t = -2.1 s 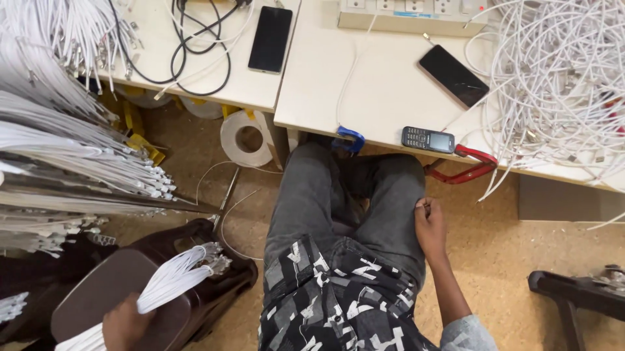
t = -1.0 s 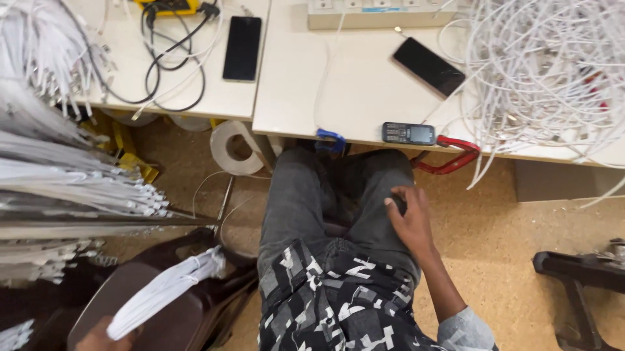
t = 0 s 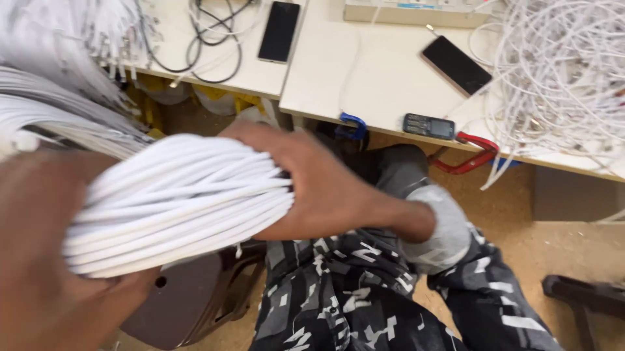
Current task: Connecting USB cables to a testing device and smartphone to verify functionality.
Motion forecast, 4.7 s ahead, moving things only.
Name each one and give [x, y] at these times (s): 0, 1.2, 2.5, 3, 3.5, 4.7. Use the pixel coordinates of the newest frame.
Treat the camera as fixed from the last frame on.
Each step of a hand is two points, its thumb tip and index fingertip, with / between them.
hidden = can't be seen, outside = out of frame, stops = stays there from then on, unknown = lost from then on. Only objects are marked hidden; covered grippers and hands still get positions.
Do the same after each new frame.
bundle of white cables: [176, 207] [419, 208] [335, 214] [355, 174] stops
black smartphone with pinkish edge: [456, 65] [456, 65] [456, 65] [456, 65] [429, 75] [452, 68]
left hand: [164, 227]/[128, 175] [106, 172]/[132, 195] unknown
right hand: [239, 242]/[217, 165] [348, 263]/[318, 267] [411, 283]/[401, 264] [429, 230]/[425, 212] [423, 112]/[448, 84] [447, 99]/[435, 103]

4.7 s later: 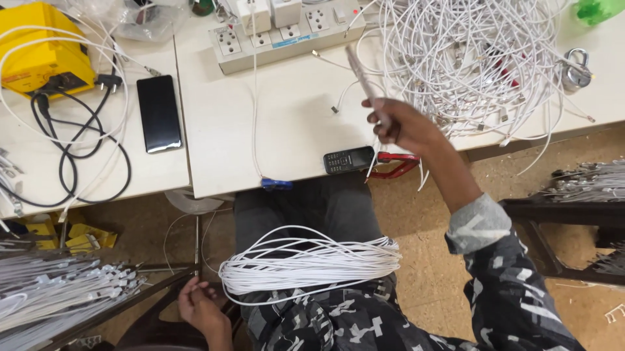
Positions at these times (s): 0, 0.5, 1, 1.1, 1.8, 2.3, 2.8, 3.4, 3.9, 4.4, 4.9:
black smartphone with pinkish edge: [369, 90] [278, 215] [272, 163] [274, 151] [295, 106] [306, 114] [307, 110] [309, 108] [318, 96] [331, 101] [331, 104]
short white adapter cable: [357, 82] [357, 82] [357, 82] [357, 82] [371, 85] [375, 117] [373, 117] [366, 100] [379, 102] stops
left hand: [200, 284]/[199, 277] [276, 204]/[282, 184] [266, 155]/[271, 141] [272, 144]/[274, 131] [286, 93]/[301, 84] [292, 99]/[312, 88] [303, 101]/[316, 85] [308, 97]/[316, 95] [324, 89]/[307, 81] [328, 105]/[310, 90] [261, 244]/[258, 231]
right hand: [376, 107]/[364, 106] [297, 252]/[291, 198] [383, 147]/[378, 141] [368, 133]/[365, 118] [346, 122]/[347, 114] [341, 143]/[338, 143] [343, 144]/[355, 133] [363, 131]/[356, 115] [384, 125]/[380, 114] [396, 160]/[394, 147] [466, 112]/[465, 101]

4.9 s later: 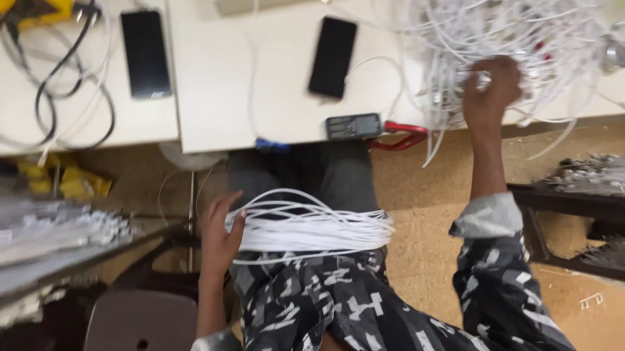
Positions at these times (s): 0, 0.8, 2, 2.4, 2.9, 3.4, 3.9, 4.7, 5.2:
white USB cable: hidden hidden [295, 254] [331, 266] [331, 266] [332, 264] [340, 266] stops
left hand: [244, 209]/[241, 195] [247, 248]/[278, 239] outside [226, 189]/[241, 179] [260, 164]/[271, 157] [260, 159]/[270, 154] [259, 161]/[270, 158] stops
right hand: [475, 83]/[477, 71] [308, 236]/[300, 234] [532, 222]/[529, 214] [447, 176]/[436, 171] [378, 184]/[369, 182] [370, 185]/[361, 183] [387, 163]/[382, 155] [386, 150]/[380, 144] [384, 146]/[377, 147]

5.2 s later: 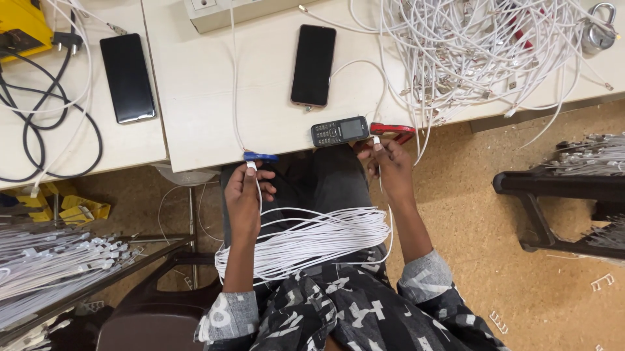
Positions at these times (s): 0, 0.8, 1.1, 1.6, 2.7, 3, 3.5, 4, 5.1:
black smartphone with pinkish edge: [313, 65] [313, 65] [313, 65] [313, 65] [313, 65] [308, 65] [307, 58] [319, 67] [310, 97]
short white adapter cable: [369, 62] [369, 62] [369, 62] [369, 62] [347, 66] [336, 80] [354, 111] [357, 101] [380, 60]
left hand: [250, 168]/[260, 163] [253, 167]/[264, 163] [254, 168]/[264, 163] [253, 167]/[266, 166] [247, 175]/[239, 170] [317, 105]/[278, 72] [332, 70]/[281, 25] [294, 58]/[300, 17] [251, 156]/[243, 132]
right hand: [376, 143]/[370, 145] [376, 140]/[364, 143] [376, 141]/[363, 144] [377, 140]/[366, 145] [355, 94]/[350, 61] [339, 88]/[336, 76] [365, 112]/[365, 106] [340, 106]/[361, 72] [359, 111]/[350, 92]

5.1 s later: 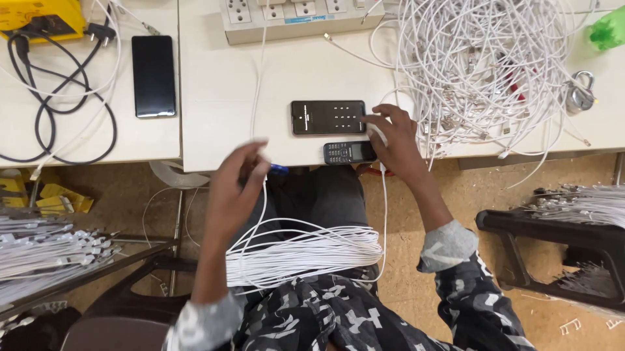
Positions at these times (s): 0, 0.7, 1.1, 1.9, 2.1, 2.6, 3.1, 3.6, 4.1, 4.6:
left hand: [269, 166]/[263, 142] [267, 194]/[257, 179] [267, 193]/[260, 180] [268, 193]/[264, 180] [267, 191]/[265, 180] [261, 183]/[271, 180] [261, 180]/[271, 185] stops
right hand: [370, 136]/[364, 118] [368, 139]/[364, 124] [380, 139]/[379, 127] [354, 142]/[358, 119] [353, 138]/[362, 113] [353, 140]/[357, 123] [402, 181]/[396, 180] [379, 175]/[370, 181] [377, 173]/[368, 176] [377, 171]/[369, 176]

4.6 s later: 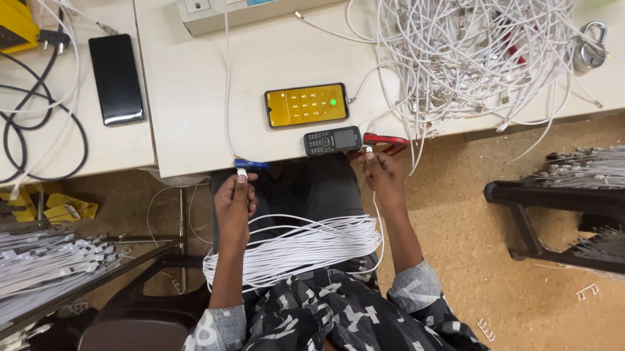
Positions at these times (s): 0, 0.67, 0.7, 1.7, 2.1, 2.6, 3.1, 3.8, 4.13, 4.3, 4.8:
right hand: [370, 155]/[362, 161] [376, 150]/[363, 156] [377, 150]/[363, 157] [344, 125]/[347, 100] [351, 120]/[353, 101] [359, 126]/[352, 113] [350, 129]/[342, 113] [353, 128]/[347, 112] [348, 127]/[346, 103] [345, 127]/[346, 103] [341, 129]/[342, 111]

